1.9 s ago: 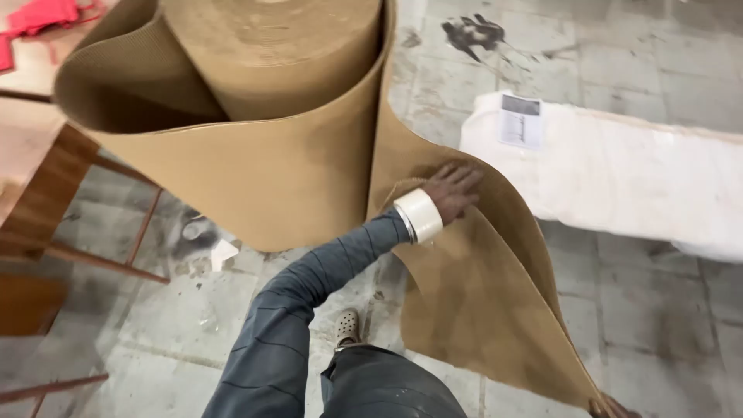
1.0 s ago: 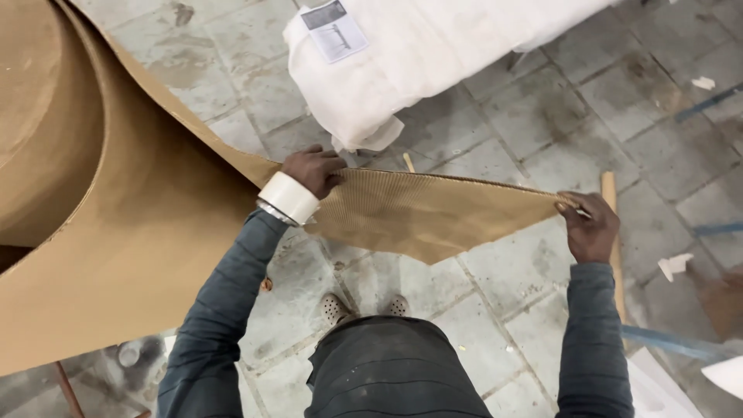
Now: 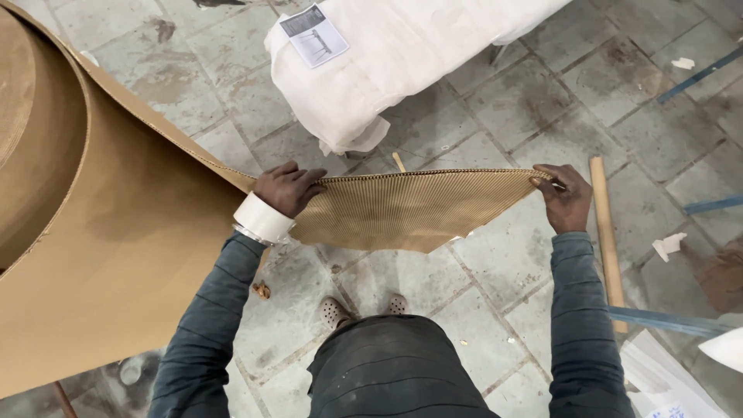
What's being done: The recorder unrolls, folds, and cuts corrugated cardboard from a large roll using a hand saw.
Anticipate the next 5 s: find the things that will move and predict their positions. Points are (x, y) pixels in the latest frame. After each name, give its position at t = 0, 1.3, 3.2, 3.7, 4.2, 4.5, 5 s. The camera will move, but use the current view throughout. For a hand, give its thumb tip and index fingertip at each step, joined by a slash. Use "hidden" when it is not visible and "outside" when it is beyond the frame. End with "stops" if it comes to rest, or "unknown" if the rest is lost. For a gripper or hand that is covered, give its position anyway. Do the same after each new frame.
folded corrugated cardboard sheet: (409, 207) (400, 206) (402, 190) (397, 196) (390, 198) stops
left hand: (323, 189)/(322, 172) (307, 174)/(328, 153) (316, 167)/(330, 153) (305, 172)/(326, 155) (286, 166)/(276, 150) (281, 166)/(275, 147) (276, 167)/(273, 150)
right hand: (532, 179)/(536, 166) (539, 184)/(533, 172) (553, 130)/(551, 127) (540, 161)/(536, 157) (551, 173)/(544, 169) (556, 174)/(546, 167) (563, 174)/(553, 167)

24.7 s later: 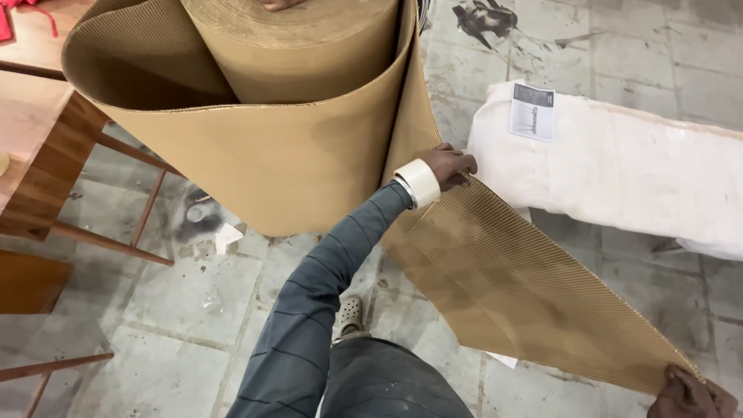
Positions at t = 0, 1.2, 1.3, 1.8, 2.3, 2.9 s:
folded corrugated cardboard sheet: (520, 284) (518, 289) (518, 289) (514, 292) (505, 286) (501, 279)
left hand: (468, 187)/(471, 172) (470, 185)/(471, 171) (470, 184)/(468, 172) (470, 185)/(466, 175) (457, 181)/(455, 175) (446, 174)/(444, 164)
right hand: (682, 382)/(678, 379) (662, 405)/(663, 396) (661, 404)/(664, 396) (656, 406)/(659, 399) (632, 383)/(679, 404) (627, 374)/(637, 378)

